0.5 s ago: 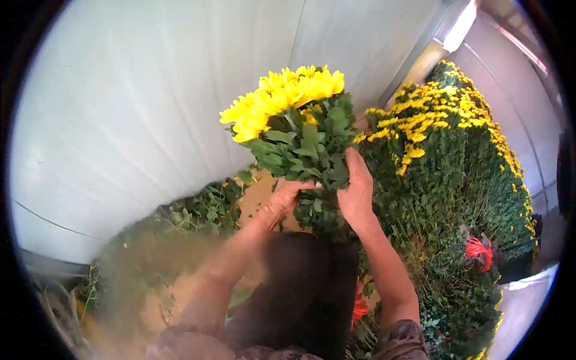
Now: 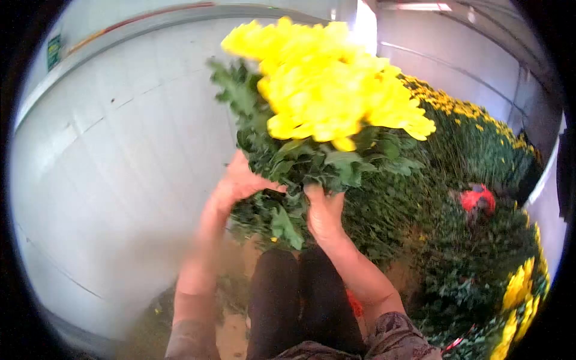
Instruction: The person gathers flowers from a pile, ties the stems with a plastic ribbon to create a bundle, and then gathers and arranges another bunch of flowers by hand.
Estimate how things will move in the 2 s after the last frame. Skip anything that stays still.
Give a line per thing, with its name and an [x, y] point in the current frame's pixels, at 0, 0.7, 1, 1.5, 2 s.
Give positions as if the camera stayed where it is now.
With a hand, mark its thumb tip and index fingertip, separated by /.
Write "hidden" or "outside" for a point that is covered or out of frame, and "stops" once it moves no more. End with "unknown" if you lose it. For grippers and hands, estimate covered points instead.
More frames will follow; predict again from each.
bunch of yellow chrysanthemums: [315, 126] [312, 264] [321, 259] [313, 257] [307, 259]
left hand: [283, 189]/[280, 158] [289, 288]/[289, 256] [278, 287]/[290, 262] [276, 296]/[274, 262] [276, 282]/[275, 268]
right hand: [301, 184]/[306, 169] [291, 304]/[283, 306] [302, 293]/[293, 259] [300, 281]/[294, 250] [320, 297]/[325, 281]

